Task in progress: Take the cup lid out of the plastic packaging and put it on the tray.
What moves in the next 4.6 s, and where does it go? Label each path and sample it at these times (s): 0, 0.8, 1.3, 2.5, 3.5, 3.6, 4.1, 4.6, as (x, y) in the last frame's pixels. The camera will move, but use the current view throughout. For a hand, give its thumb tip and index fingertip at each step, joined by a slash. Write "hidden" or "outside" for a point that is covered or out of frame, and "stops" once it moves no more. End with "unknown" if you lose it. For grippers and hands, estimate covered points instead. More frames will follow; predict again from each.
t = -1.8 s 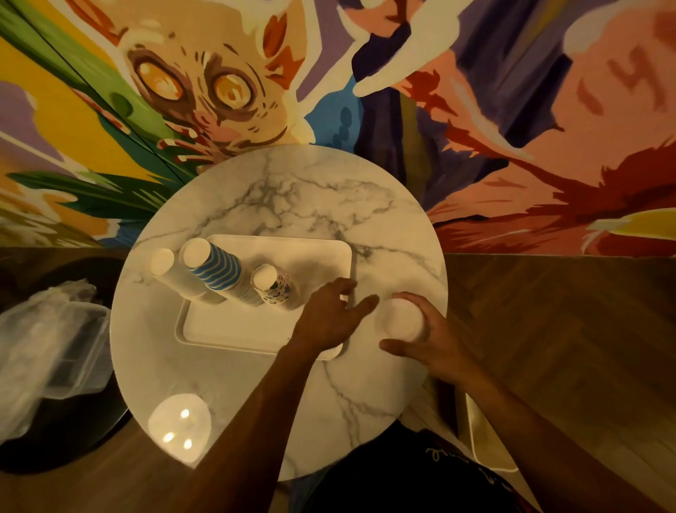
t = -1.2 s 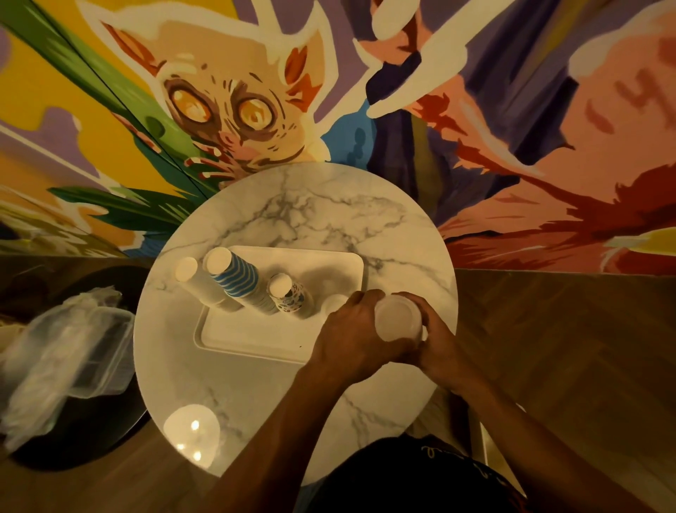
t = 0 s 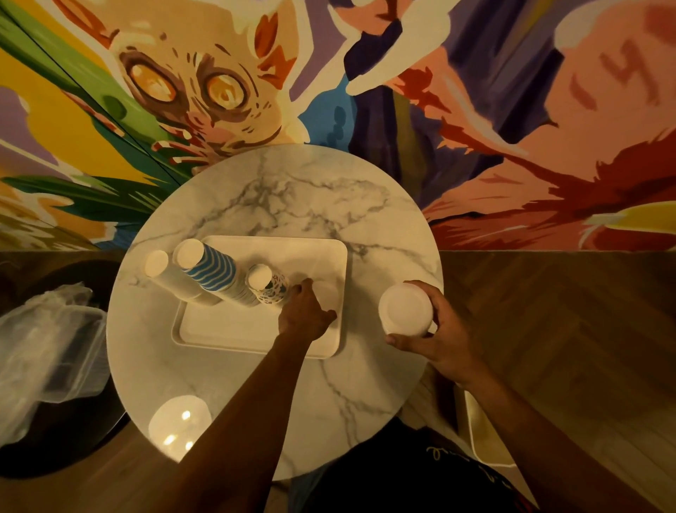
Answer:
stack of translucent plastic cup lids: (406, 310) (402, 312) (400, 308) (395, 309) stops
left hand: (337, 314)/(309, 283) (340, 315)/(316, 281) (353, 293)/(324, 264) (336, 304)/(303, 278) (341, 298)/(315, 270) (359, 284)/(337, 264) (401, 316)/(378, 268) (398, 307)/(366, 243)
right hand: (387, 341)/(405, 287) (384, 341)/(403, 286) (380, 335)/(400, 280) (376, 338)/(391, 284) (372, 337)/(387, 282) stops

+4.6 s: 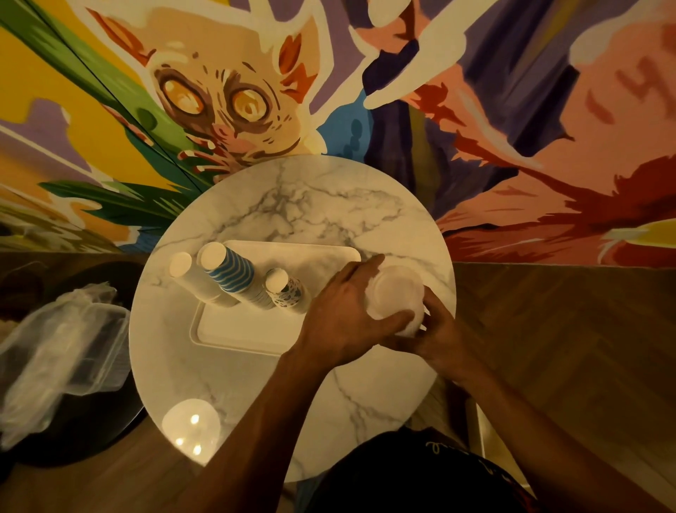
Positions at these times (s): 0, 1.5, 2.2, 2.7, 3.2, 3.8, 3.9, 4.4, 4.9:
translucent plastic cup lid: (394, 294) (333, 300) (328, 301) hidden hidden hidden hidden hidden hidden
translucent plastic cup lid: hidden hidden (395, 307) (358, 276) (334, 302) (332, 303) (330, 301) (330, 301) hidden
translucent plastic cup lid: hidden hidden hidden hidden hidden hidden hidden (397, 308) (379, 287)
left hand: (411, 312)/(380, 250) (347, 305)/(322, 281) (414, 322)/(385, 283) (371, 277)/(351, 271) (350, 304)/(317, 293) (348, 303)/(313, 288) (355, 294)/(323, 284) (421, 330)/(383, 284) (396, 300)/(364, 269)

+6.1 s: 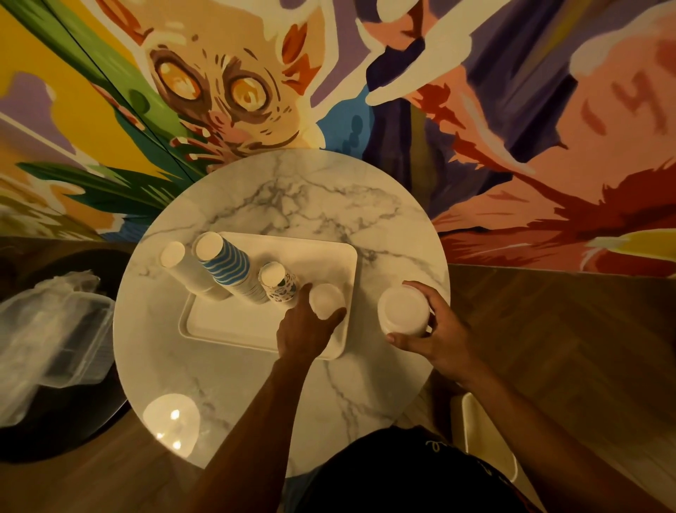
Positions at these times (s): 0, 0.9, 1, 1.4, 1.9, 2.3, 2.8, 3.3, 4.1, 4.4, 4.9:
translucent plastic cup lid: hidden (393, 312) (393, 313) (373, 293) (323, 302) (325, 301) (326, 299) (326, 299) hidden hidden hidden
translucent plastic cup lid: hidden hidden hidden hidden hidden hidden hidden (388, 308) (329, 280) (326, 300) (327, 297)
left hand: (344, 305)/(306, 284) (411, 335)/(386, 284) (411, 334)/(385, 285) (386, 303)/(357, 276) (339, 306)/(306, 292) (340, 307)/(307, 291) (345, 298)/(316, 286) (401, 329)/(378, 278) (347, 288)/(312, 265) (341, 312)/(309, 292) (341, 309)/(310, 287)
right hand: (388, 337)/(406, 285) (379, 342)/(397, 287) (378, 344)/(394, 289) (375, 342)/(393, 289) (382, 349)/(396, 295) (389, 347)/(405, 295) (382, 342)/(397, 290) (374, 342)/(389, 283) (377, 340)/(393, 287) stops

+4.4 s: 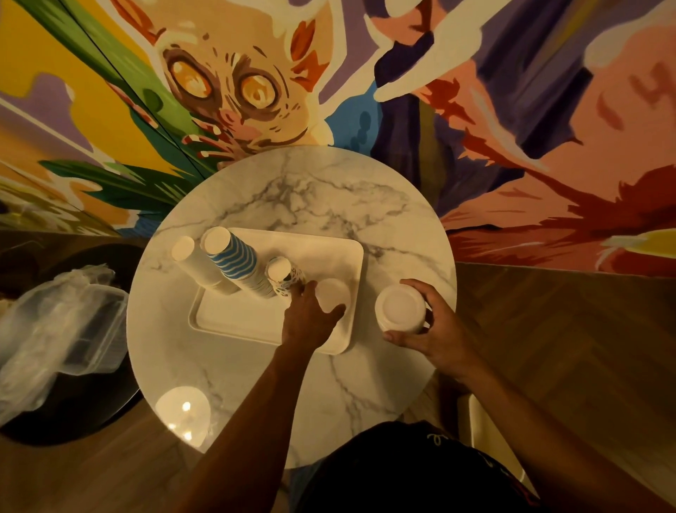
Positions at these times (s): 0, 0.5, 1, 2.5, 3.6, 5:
translucent plastic cup lid: hidden hidden hidden hidden (386, 307) (374, 280)
left hand: (346, 308)/(314, 287) (346, 304)/(315, 282) (345, 299)/(317, 273) (346, 294)/(312, 288) (407, 320)/(373, 272) (393, 294)/(355, 258)
right hand: (383, 337)/(400, 284) (382, 337)/(399, 285) (382, 337)/(398, 285) (380, 334)/(396, 281) (377, 337)/(389, 283) (409, 282)/(387, 282)

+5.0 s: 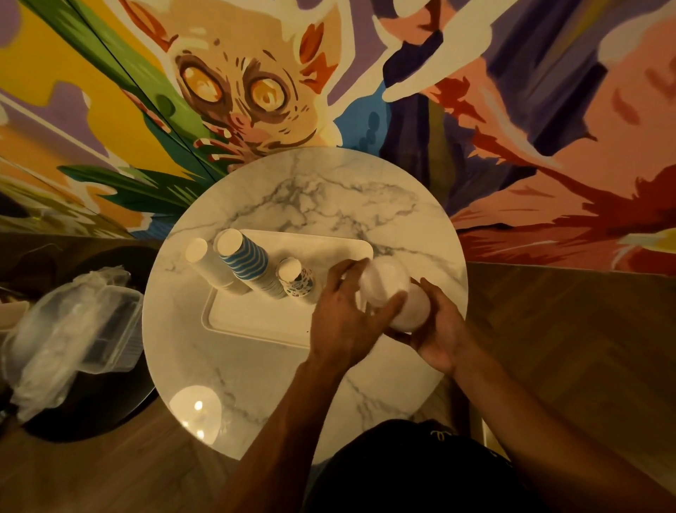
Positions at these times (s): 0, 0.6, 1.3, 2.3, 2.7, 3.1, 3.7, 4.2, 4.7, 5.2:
translucent plastic cup lid: (384, 280) (341, 291) (346, 290) hidden hidden hidden hidden hidden hidden hidden
translucent plastic cup lid: hidden hidden hidden (354, 276) (341, 290) (342, 291) (338, 289) hidden hidden hidden
translucent plastic cup lid: hidden hidden hidden hidden hidden hidden (402, 304) (370, 280) (341, 290) (341, 290)
left hand: (403, 294)/(366, 258) (355, 303)/(324, 277) (376, 290)/(350, 260) (372, 293)/(341, 258) (353, 305)/(323, 278) (356, 308)/(324, 272) (417, 329)/(396, 274) (389, 294)/(355, 259) (357, 305)/(323, 282) (361, 307)/(324, 279)
right hand: (420, 282)/(398, 282) (434, 283)/(407, 284) (428, 286)/(403, 284) (426, 284)/(405, 284) (424, 281)/(405, 283) (429, 281)/(407, 282) (418, 284)/(394, 281) stops

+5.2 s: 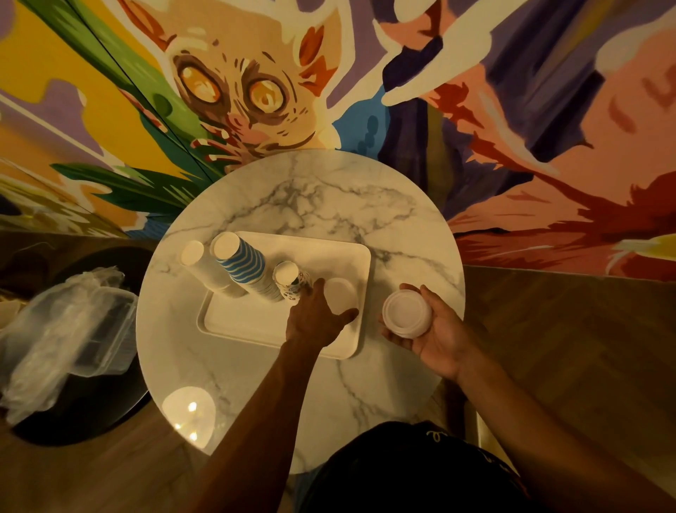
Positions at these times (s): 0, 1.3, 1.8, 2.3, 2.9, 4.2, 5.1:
stack of translucent plastic cup lids: (407, 314) (407, 315) (406, 315) (405, 315) (402, 312) (403, 317) (360, 292)
translucent plastic cup lid: hidden (384, 301) (340, 292) (340, 294) (336, 294) hidden hidden
translucent plastic cup lid: hidden hidden hidden hidden (399, 310) (339, 293) hidden
left hand: (358, 312)/(321, 283) (397, 321)/(375, 277) (354, 309)/(326, 273) (353, 318)/(322, 269) (413, 334)/(389, 284) (350, 315)/(323, 273) (376, 312)/(346, 271)
right hand: (418, 290)/(397, 291) (418, 290)/(390, 289) (420, 288)/(397, 292) (419, 288)/(395, 290) (418, 291)/(392, 286) (418, 288)/(395, 291) (407, 286)/(383, 290)

